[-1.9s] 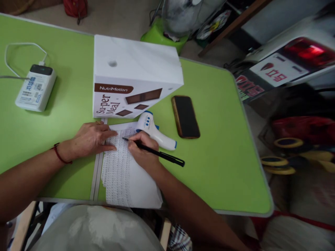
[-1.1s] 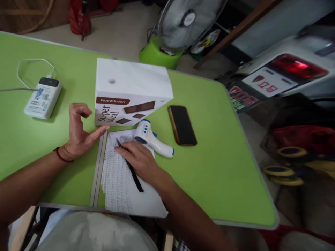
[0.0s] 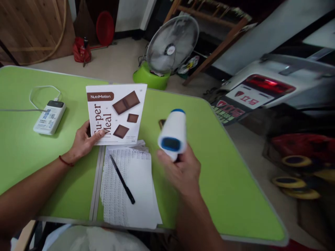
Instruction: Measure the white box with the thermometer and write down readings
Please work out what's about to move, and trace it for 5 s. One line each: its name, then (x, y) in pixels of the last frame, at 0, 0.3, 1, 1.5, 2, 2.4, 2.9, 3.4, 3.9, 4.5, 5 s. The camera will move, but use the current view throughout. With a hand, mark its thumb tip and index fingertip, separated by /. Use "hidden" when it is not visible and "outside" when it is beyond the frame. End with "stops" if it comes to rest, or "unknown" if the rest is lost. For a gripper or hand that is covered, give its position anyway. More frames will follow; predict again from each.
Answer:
white NutriMotion Super Meal box: (116, 113) (124, 121) (125, 119) (125, 119) (125, 119) (125, 119) (123, 115) (123, 111) (124, 111) stops
white and blue infrared thermometer: (173, 136) (161, 139) (133, 145) (134, 146) (133, 146) (133, 146) (129, 145) (144, 147) stops
black pen: (122, 180) (122, 180) (122, 180) (122, 180) (122, 180) (122, 180) (122, 180) (122, 180) (124, 178) (150, 169) (151, 166)
left hand: (106, 132)/(101, 123) (110, 138)/(106, 129) (111, 140)/(108, 128) (111, 140)/(108, 130) (111, 140)/(107, 130) (111, 141)/(107, 129) (109, 137)/(103, 124) (107, 133)/(100, 119) (108, 135)/(94, 144) (109, 148)/(109, 139) (111, 156)/(111, 147)

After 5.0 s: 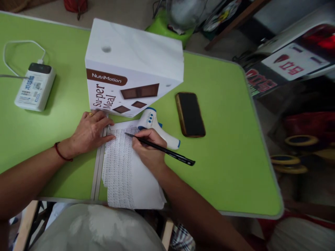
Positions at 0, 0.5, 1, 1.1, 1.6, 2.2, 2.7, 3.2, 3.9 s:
black pen: (161, 149) (153, 147) (153, 148) (154, 147) (153, 148) stops

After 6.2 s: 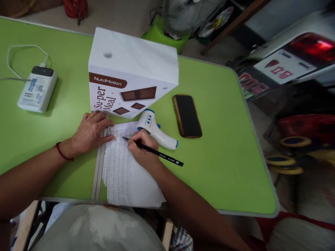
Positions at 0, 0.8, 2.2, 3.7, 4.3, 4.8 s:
white NutriMotion Super Meal box: (132, 77) (132, 77) hidden (127, 95) stops
white and blue infrared thermometer: (154, 129) (154, 129) (177, 116) (144, 124) (146, 125) (146, 128)
black pen: (153, 151) (155, 152) (137, 170) stops
right hand: (130, 141)/(133, 144) (132, 140)/(134, 144) (155, 134)/(163, 121) (133, 140)/(125, 133) (133, 140)/(125, 131) (128, 143)/(127, 133)

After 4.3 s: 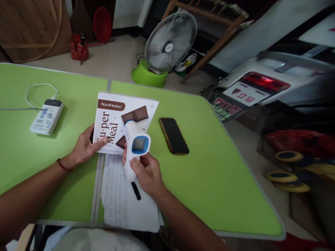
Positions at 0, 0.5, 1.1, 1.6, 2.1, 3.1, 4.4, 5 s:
white NutriMotion Super Meal box: (124, 121) (124, 120) (120, 108) (124, 110) stops
white and blue infrared thermometer: (135, 146) (135, 148) (146, 146) (145, 150) stops
black pen: (134, 186) (134, 186) (134, 186) (134, 186) (143, 175) (147, 165) (148, 166) (150, 165)
left hand: (109, 139)/(107, 129) (109, 138)/(105, 128) (105, 132)/(97, 118) (105, 135)/(90, 138) (117, 163)/(114, 149) (113, 162)/(114, 149) stops
right hand: (129, 158)/(122, 150) (125, 161)/(124, 152) (145, 155)/(146, 146) (127, 165)/(127, 161) (129, 164)/(131, 155) (126, 157)/(125, 159) (128, 158)/(128, 160) (129, 157)/(130, 160)

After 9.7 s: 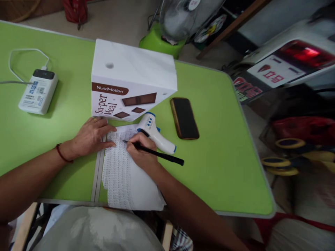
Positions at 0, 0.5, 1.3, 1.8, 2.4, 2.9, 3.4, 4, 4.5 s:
white NutriMotion Super Meal box: (131, 82) (131, 82) (131, 82) (127, 82) (130, 96) stops
white and blue infrared thermometer: (154, 132) (154, 132) (154, 132) (156, 123) (162, 129) (151, 125) (154, 125) (152, 125) (151, 126)
black pen: (154, 152) (155, 151) (130, 164) stops
left hand: (116, 145)/(114, 131) (115, 145)/(114, 131) (109, 119)/(92, 88) (107, 113)/(95, 96) (110, 117)/(104, 109) (110, 119)/(107, 110) (110, 120)/(107, 109) (111, 120)/(107, 108) (111, 120)/(106, 110)
right hand: (129, 143)/(131, 147) (131, 142)/(133, 146) (137, 143)/(127, 137) (152, 134)/(158, 123) (135, 145)/(133, 142) (130, 143)/(128, 139) (134, 142)/(126, 140) stops

